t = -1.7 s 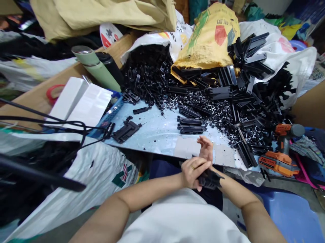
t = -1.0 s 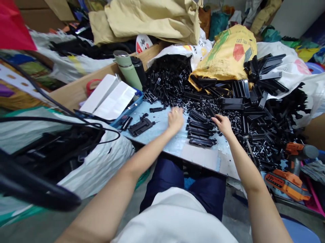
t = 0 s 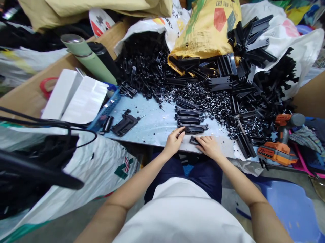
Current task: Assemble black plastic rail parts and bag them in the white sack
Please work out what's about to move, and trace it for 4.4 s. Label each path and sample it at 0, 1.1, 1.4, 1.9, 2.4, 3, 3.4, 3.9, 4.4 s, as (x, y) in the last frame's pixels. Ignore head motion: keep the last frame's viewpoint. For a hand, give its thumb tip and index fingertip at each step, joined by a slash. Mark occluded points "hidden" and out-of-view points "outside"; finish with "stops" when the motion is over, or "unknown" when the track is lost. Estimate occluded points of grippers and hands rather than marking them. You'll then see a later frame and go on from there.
black slotted rail channel: (197, 141) (201, 137) (195, 140) (199, 146) (199, 144) (192, 142) (190, 144) (192, 143) (194, 141)
short black plastic link: (180, 134) (196, 138) (189, 136) hidden hidden hidden hidden hidden (186, 147)
long black plastic bar: hidden hidden hidden hidden (272, 98) (209, 151) (209, 152) (211, 150) (212, 150)
left hand: (184, 131)/(185, 127) (195, 138)/(197, 130) (189, 138)/(189, 131) (191, 144)/(201, 142) (201, 138)/(205, 129) (199, 144)/(202, 143) (204, 157)/(203, 144) (205, 147)/(203, 137) (169, 110)/(169, 112)
right hand: (195, 146)/(195, 138) (201, 141)/(198, 128) (200, 135)/(198, 126) (261, 95)/(265, 92) (263, 95)/(266, 94) (211, 153)/(215, 151) (209, 154)/(212, 152) (211, 151)/(214, 148) (218, 128)/(217, 127)

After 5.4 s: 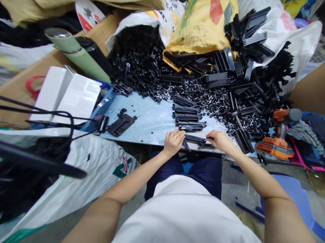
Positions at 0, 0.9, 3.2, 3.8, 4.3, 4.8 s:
orange cordless drill: (280, 134) (280, 134) (280, 136) (249, 99) (194, 74) (193, 81)
black slotted rail channel: (194, 139) (199, 145) hidden hidden hidden hidden
left hand: (183, 137)/(186, 133) (197, 148)/(201, 140) (202, 111)/(194, 104) (206, 115)/(195, 104) stops
right hand: (207, 139)/(205, 140) (208, 149)/(203, 141) (267, 119)/(272, 123) (232, 99)/(231, 94) (181, 87)/(185, 82) (185, 94)/(184, 92)

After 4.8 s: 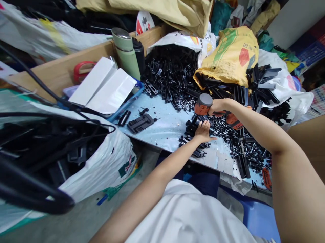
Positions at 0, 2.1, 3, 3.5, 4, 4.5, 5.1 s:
orange cordless drill: (220, 110) (229, 138) (236, 133) (240, 131) (239, 139) (238, 146) (236, 155)
left hand: (216, 137)/(208, 123) (198, 161)/(203, 141) (198, 156)/(200, 140) (198, 155)/(200, 140) stops
right hand: (210, 117)/(211, 116) (213, 140)/(215, 136) unknown

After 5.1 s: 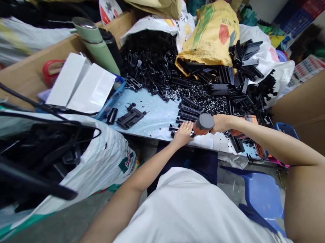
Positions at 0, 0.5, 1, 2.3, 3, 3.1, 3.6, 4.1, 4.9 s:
orange cordless drill: (222, 126) (265, 144) (265, 139) stops
bunch of assembled black rails: (187, 117) (187, 117) (187, 117) (193, 127) (20, 140) (32, 151) hidden hidden hidden
left hand: (191, 139)/(192, 124) (190, 139)/(190, 126) (187, 135)/(186, 127) (193, 124)/(187, 124) outside (4, 120)/outside (75, 89)/(71, 86) (141, 68)/(131, 68) (159, 94)/(149, 87)
right hand: (212, 134)/(211, 133) (252, 134)/(255, 133) (260, 130)/(266, 133) (197, 125)/(193, 117) outside/(20, 143) (23, 175)/(36, 149) (176, 140)/(175, 136) (209, 139)/(210, 137) (206, 138)/(205, 137)

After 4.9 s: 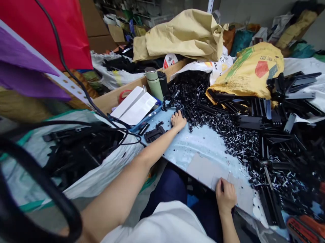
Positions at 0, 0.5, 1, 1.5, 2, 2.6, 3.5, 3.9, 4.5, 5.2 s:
black slotted rail channel: hidden hidden (230, 132) (216, 174) (213, 178) (215, 173) (211, 176) (208, 174) (210, 173) (205, 171)
short black plastic link: hidden hidden hidden (196, 157) (205, 168) (211, 173) hidden hidden hidden hidden
long black plastic bar: hidden hidden hidden hidden hidden hidden hidden (315, 149) (253, 210) (247, 209)
left hand: (184, 119)/(178, 111) (190, 135)/(190, 128) (189, 145)/(186, 142) (197, 158)/(200, 153) (209, 171)/(210, 162) (212, 171)/(217, 164) (205, 173)/(214, 173) (208, 177)/(215, 175) (221, 174)/(221, 166) (214, 197)/(216, 175)
right hand: (220, 181)/(219, 179) (241, 133)/(243, 124) (225, 130)/(225, 126) (216, 183)/(208, 179) (216, 169)/(212, 159) (212, 176)/(215, 161) (302, 160)/(305, 155) (300, 154)/(306, 152) (227, 196)/(227, 189) (225, 198)/(229, 195)

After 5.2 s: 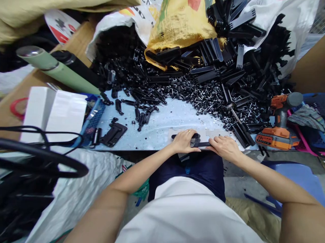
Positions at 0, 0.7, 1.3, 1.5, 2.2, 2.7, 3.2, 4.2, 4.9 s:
black slotted rail channel: (185, 136) (191, 137) (191, 134) (191, 134) (192, 135) (191, 134) (191, 137) (187, 144) (188, 143)
short black plastic link: hidden (188, 143) (186, 140) (186, 140) (187, 140) (187, 141) (185, 146) (181, 155) (182, 157)
long black plastic bar: (205, 144) (204, 140) (200, 141) (200, 141) (200, 141) (200, 141) (200, 141) (197, 147) (197, 148)
left hand: (200, 151)/(196, 134) (197, 125)/(195, 118) (175, 103)/(178, 102) (173, 126)/(176, 125) (175, 133)/(180, 131) (179, 134)/(178, 136) (183, 142)/(181, 143) (184, 137)/(177, 142) (185, 136)/(177, 140)
right hand: (206, 147)/(211, 143) (209, 142)/(214, 138) (203, 112)/(200, 110) (204, 115)/(203, 115) (205, 133)/(205, 134) (195, 135)/(194, 130) (181, 141)/(179, 132) (195, 140)/(205, 142) (193, 154)/(200, 141)

